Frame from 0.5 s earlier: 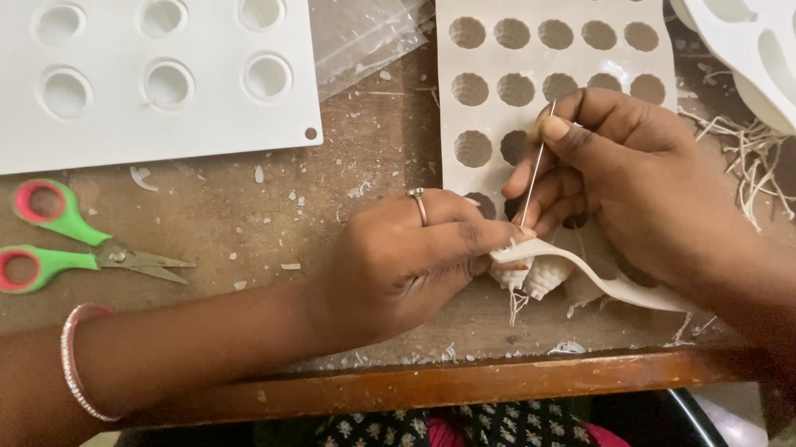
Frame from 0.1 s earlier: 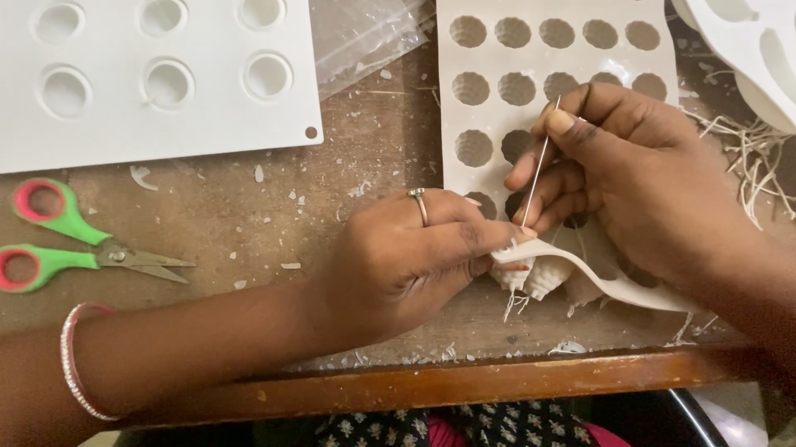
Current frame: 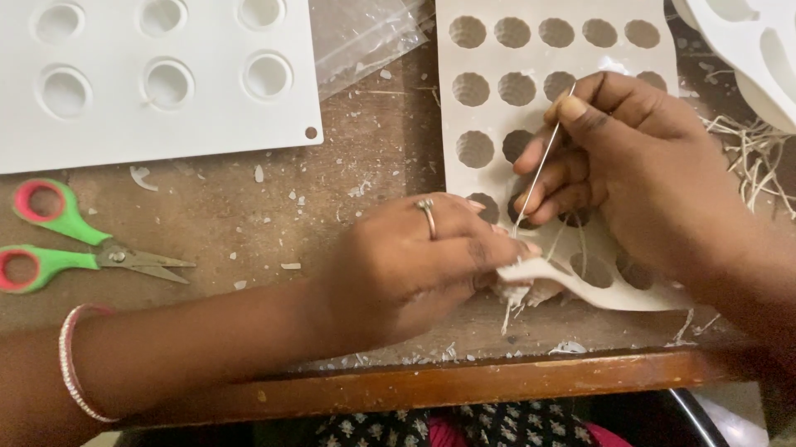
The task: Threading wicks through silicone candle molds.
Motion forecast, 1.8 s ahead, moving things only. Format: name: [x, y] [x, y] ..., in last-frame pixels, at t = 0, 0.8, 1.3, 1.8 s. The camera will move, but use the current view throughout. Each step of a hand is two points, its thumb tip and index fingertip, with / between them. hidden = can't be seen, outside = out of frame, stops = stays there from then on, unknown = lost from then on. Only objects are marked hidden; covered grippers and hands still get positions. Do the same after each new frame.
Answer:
long metal needle: [546, 151] [552, 194] [555, 220] [544, 211]
white cotton wick: [510, 298] [515, 280] [520, 264] [522, 260]
left hand: [500, 281]/[524, 254] [485, 303]/[484, 265] [493, 286]/[487, 257] [497, 297]/[479, 261]
right hand: [574, 103]/[550, 131] [565, 256]/[543, 226] [543, 260]/[522, 228] [534, 252]/[525, 226]

